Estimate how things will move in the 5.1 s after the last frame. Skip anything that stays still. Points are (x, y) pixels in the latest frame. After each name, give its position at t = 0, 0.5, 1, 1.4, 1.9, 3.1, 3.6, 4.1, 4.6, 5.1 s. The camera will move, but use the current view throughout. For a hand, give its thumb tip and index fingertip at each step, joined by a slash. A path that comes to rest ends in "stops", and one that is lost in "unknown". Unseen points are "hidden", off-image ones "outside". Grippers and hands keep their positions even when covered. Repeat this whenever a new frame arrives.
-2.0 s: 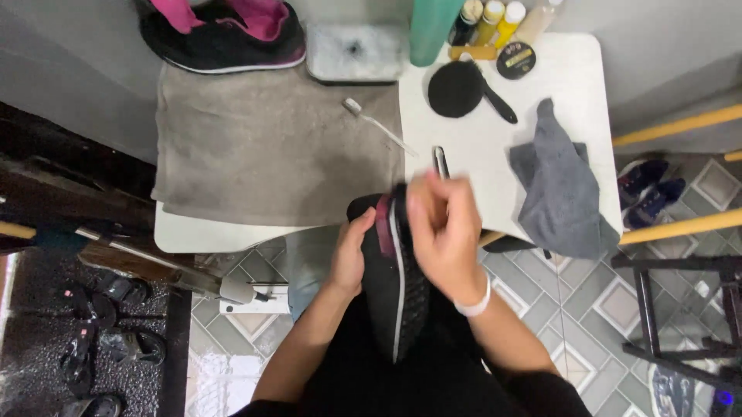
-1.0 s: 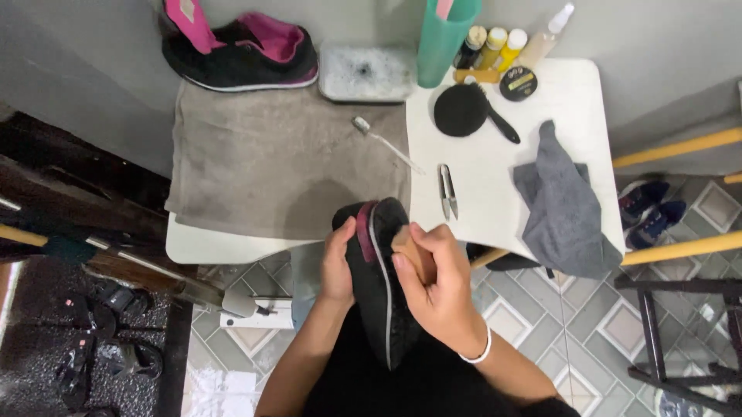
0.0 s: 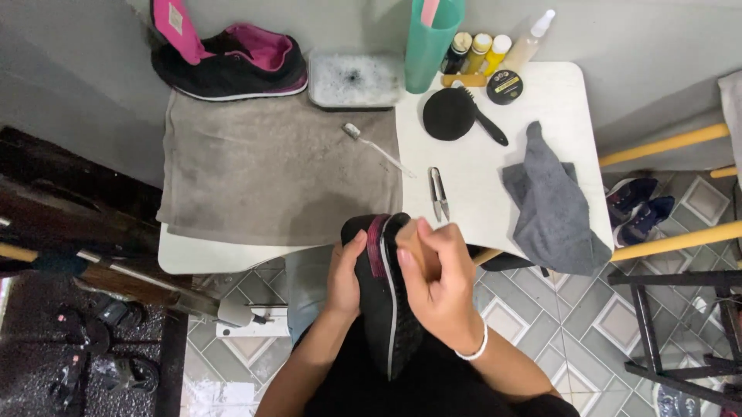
black sneaker with pink heel trim: (384, 293) (394, 283) (383, 278) (384, 268) (381, 266) (373, 240) (372, 241) (371, 237) stops
wooden shoe brush with black bristles: (415, 249) (447, 247) (437, 270) (423, 229) (407, 217) (407, 190) (432, 181) (422, 172) (430, 154) (428, 171)
left hand: (364, 231)/(384, 244) (374, 224)/(390, 220) (362, 219)/(383, 210) (353, 207)/(375, 197) (354, 206)/(370, 195) (339, 219)/(340, 193) (335, 218)/(337, 193) (331, 210)/(335, 188) (332, 213)/(340, 195) (320, 206)/(334, 189)
right hand: (408, 249)/(419, 234) (437, 234)/(444, 238) (425, 270)/(438, 243) (415, 226)/(425, 210) (399, 214)/(407, 196) (414, 174)/(415, 172) (446, 159)/(447, 146) (438, 151)/(436, 143) (452, 140)/(454, 134) (439, 160)/(444, 152)

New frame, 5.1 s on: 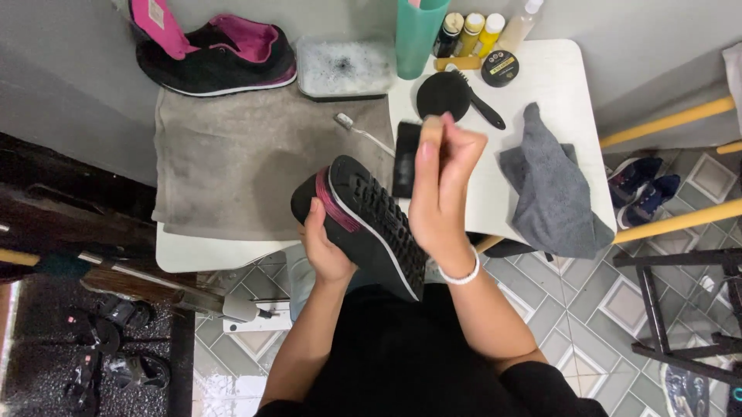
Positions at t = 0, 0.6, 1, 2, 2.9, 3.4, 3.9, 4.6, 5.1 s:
black sneaker with pink heel trim: (364, 226) (361, 233) (365, 234) (355, 252) (355, 246) (355, 238) (350, 234) (344, 236) (342, 235)
wooden shoe brush with black bristles: (413, 159) (383, 164) (391, 158) (395, 194) (384, 195) (391, 195) (393, 186) (374, 219) (369, 216)
left hand: (309, 200)/(323, 182) (317, 203)/(329, 186) (317, 205)/(330, 187) (309, 194)/(322, 187) (304, 196)/(326, 178) (300, 208)/(311, 190) (295, 209)/(305, 193) (297, 203)/(312, 187) (292, 199)/(306, 184)
right hand: (424, 147)/(429, 138) (390, 154)/(395, 148) (394, 153)/(400, 146) (393, 198)/(395, 178) (375, 194)/(382, 189) (387, 189)/(392, 179) (385, 178)/(388, 168) (361, 219)/(368, 209) (356, 218)/(361, 207)

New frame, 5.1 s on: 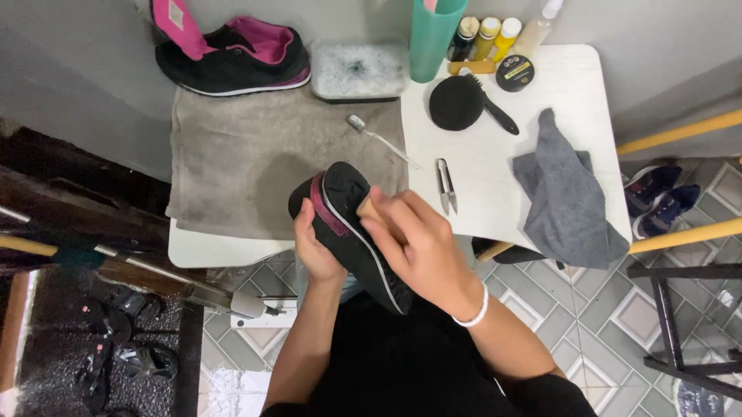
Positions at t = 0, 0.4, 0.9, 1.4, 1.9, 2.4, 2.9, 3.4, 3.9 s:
black sneaker with pink heel trim: (351, 235) (358, 236) (359, 236) (362, 236) (374, 244) (367, 248) (362, 252) (355, 248) (356, 238)
wooden shoe brush with black bristles: (379, 218) (390, 196) (388, 196) (399, 188) (398, 171) (399, 161) (394, 181) (372, 220) (375, 194)
left hand: (303, 197)/(318, 183) (303, 197)/(317, 184) (308, 200)/(319, 186) (307, 200)/(323, 183) (328, 196)/(341, 187) (322, 193)/(333, 188) (310, 188)/(321, 184) (301, 190)/(315, 183) (316, 198)/(329, 185)
right hand: (366, 220)/(372, 209) (381, 196)/(386, 190) (376, 195)/(383, 188) (391, 177)/(396, 171) (387, 168)/(399, 152) (387, 156)/(394, 145) (382, 181)/(389, 169) (358, 233)/(365, 219) (368, 190)/(373, 185)

